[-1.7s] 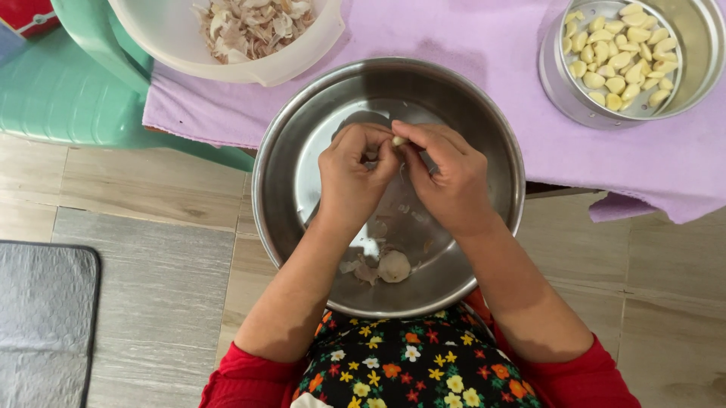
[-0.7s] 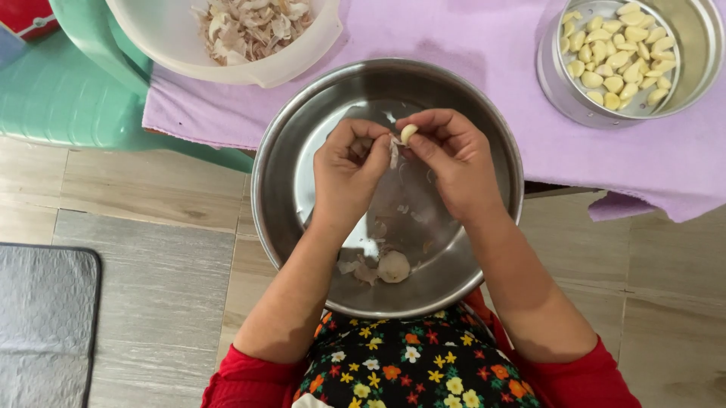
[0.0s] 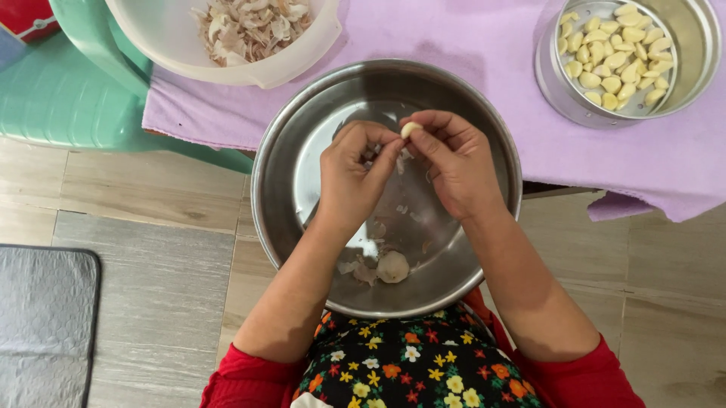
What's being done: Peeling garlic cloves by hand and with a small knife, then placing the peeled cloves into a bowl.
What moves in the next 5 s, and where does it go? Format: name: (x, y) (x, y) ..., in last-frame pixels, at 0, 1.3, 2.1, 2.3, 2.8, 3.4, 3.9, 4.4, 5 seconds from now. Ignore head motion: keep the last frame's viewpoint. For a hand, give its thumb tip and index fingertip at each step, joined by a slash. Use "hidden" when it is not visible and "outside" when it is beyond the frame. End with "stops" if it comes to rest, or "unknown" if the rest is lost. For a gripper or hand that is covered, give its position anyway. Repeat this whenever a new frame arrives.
bunch of papery garlic skins: (371, 153) (392, 117) (381, 134) (380, 135) (375, 145) (378, 133) (402, 113) (391, 131) (368, 129)
left hand: (400, 139)/(394, 138) (386, 113)/(384, 109) (365, 127)/(372, 132) (363, 125)/(372, 134) (346, 108)/(377, 126) (385, 124)/(376, 106) (353, 115)/(351, 102) (371, 126)/(361, 108) (362, 141)/(367, 116)
right hand: (415, 129)/(417, 114) (447, 117)/(436, 101) (384, 138)/(385, 163) (386, 137)/(387, 163) (389, 129)/(377, 164) (396, 118)/(383, 139) (418, 97)/(404, 127) (389, 127)/(394, 134) (361, 275)/(339, 268)

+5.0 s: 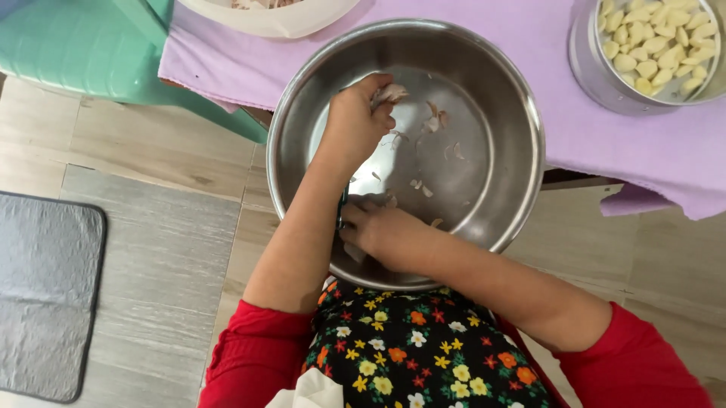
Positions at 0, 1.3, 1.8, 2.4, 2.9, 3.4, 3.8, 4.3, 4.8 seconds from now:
bunch of papery garlic skins: (391, 94) (325, 50) hidden hidden hidden hidden hidden hidden hidden
brownish unpeeled garlic piece: hidden (411, 169) (410, 162) (410, 84) (419, 84) (418, 92) (410, 96) (406, 104) (384, 86)
left hand: (385, 106)/(392, 82) (309, 3)/(309, 7) outside (418, 96)/(408, 71) (418, 97)/(404, 88) (420, 105)/(396, 99) (412, 100)/(392, 101) (414, 106)/(396, 112) (406, 88)/(399, 96)
right hand: (370, 246)/(348, 237) (437, 121)/(427, 110) (404, 172)/(401, 160) (413, 85)/(415, 69) (421, 80)/(419, 74) (418, 87)/(418, 80) (412, 89)/(410, 86) (408, 92)/(407, 94) (419, 83)/(416, 78)

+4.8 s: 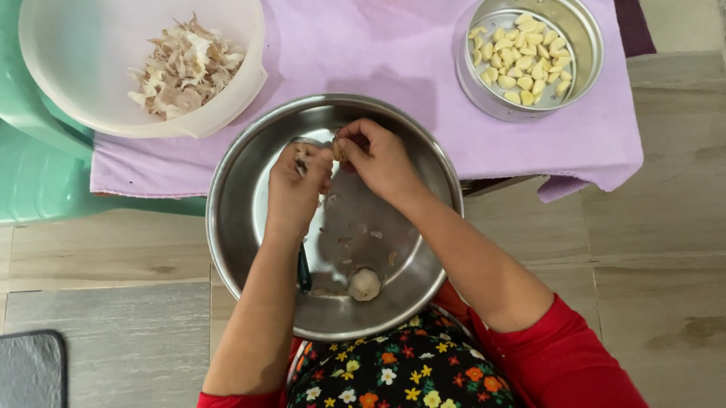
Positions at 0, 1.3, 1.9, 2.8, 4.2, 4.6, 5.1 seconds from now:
plump garlic clove: (339, 148) (321, 151) (321, 149) (320, 156) (330, 148) stops
brownish unpeeled garlic piece: (302, 158) (304, 290) stops
left hand: (326, 151)/(322, 158) (313, 149)/(314, 141) (312, 152)/(313, 142) (313, 156)/(314, 153) (280, 156)/(288, 151) (311, 152)/(312, 149) (318, 154)/(318, 150)
right hand: (338, 142)/(335, 137) (320, 160)/(322, 141) (320, 155)/(322, 142) (320, 154)/(312, 147) (326, 153)/(319, 137) (324, 159)/(316, 140) (320, 159)/(316, 137)

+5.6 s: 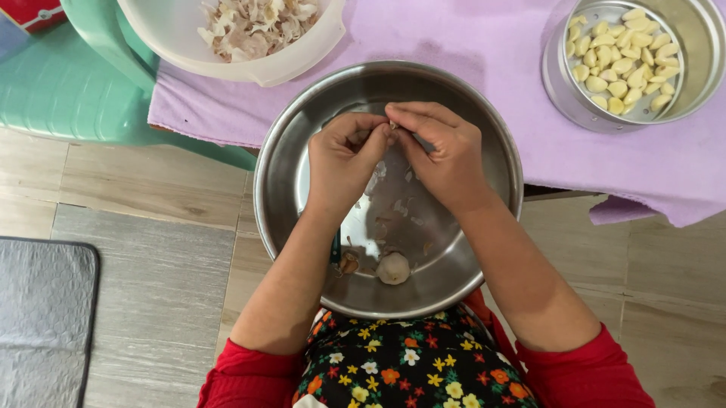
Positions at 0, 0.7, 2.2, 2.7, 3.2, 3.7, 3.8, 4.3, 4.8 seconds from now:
plump garlic clove: (392, 127) (390, 130) (392, 126) (390, 127) (392, 121) (418, 109) (420, 108) (410, 112) (395, 118)
left hand: (384, 128)/(385, 124) (383, 131)/(383, 129) (382, 121)/(386, 117) (380, 124)/(382, 123) (375, 124)/(380, 125) (393, 136)/(397, 138) (388, 134)/(393, 135) (379, 114)/(388, 112) (381, 122)/(387, 120)
right hand: (390, 126)/(384, 110) (390, 124)/(379, 113) (392, 130)/(390, 109) (391, 131)/(388, 110) (397, 125)/(387, 108) (425, 104)/(418, 93) (425, 104)/(423, 92) (419, 109)/(419, 97) (397, 124)/(402, 111)

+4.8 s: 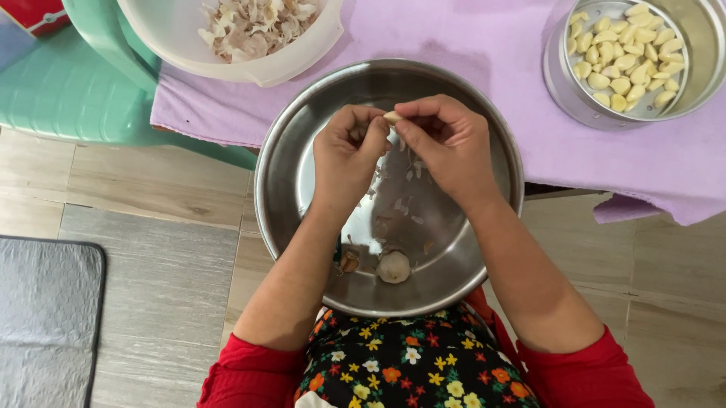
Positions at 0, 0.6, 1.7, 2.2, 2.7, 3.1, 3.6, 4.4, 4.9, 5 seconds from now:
plump garlic clove: (392, 117) (395, 125) (416, 114) (412, 116) (405, 121) (408, 118) (407, 115) (420, 110) (407, 117) (405, 118)
left hand: (379, 121)/(385, 119) (381, 126)/(387, 128) (359, 115)/(369, 114) (408, 127)/(402, 113) (391, 119)/(392, 124) (393, 122)/(396, 125) (389, 126)/(388, 131) (360, 122)/(374, 126) (380, 118)/(380, 143) (392, 122)/(388, 130)
right hand: (394, 123)/(399, 110) (402, 123)/(398, 111) (425, 108)/(410, 95) (421, 110)/(409, 101) (413, 117)/(403, 106) (415, 116)/(405, 98) (403, 126)/(406, 96) (431, 110)/(416, 91) (420, 118)/(405, 97) (417, 120)/(404, 100)

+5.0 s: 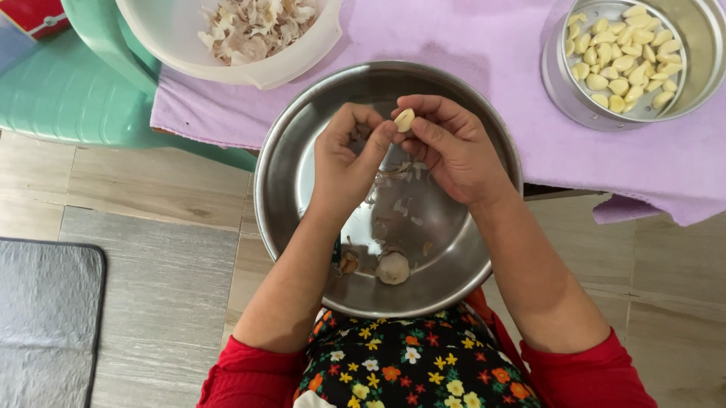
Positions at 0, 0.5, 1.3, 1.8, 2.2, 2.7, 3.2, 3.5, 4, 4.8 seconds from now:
plump garlic clove: (404, 119) (396, 128) (394, 130) (401, 123) (422, 102) (695, 13) hidden hidden hidden hidden
brownish unpeeled garlic piece: (348, 263) (348, 263) (348, 263) (348, 263) (348, 263) (349, 271) (368, 189) (385, 113) (384, 120) (397, 122)
left hand: (391, 123)/(387, 132) (390, 127)/(389, 133) (379, 127)/(384, 129) (384, 119)/(390, 118) (378, 125)/(383, 120) (371, 238)/(360, 251) (353, 243)/(366, 233) (399, 117)/(380, 96) (392, 125)/(374, 120) (402, 133)/(374, 133)
right hand: (416, 121)/(403, 101) (402, 128)/(393, 109) (403, 128)/(391, 109) (413, 120)/(400, 104) (434, 106)/(425, 83) (705, 19)/(697, 15) (552, 63)/(569, 29) (401, 122)/(392, 92) (399, 115)/(388, 103) (410, 113)/(398, 104)

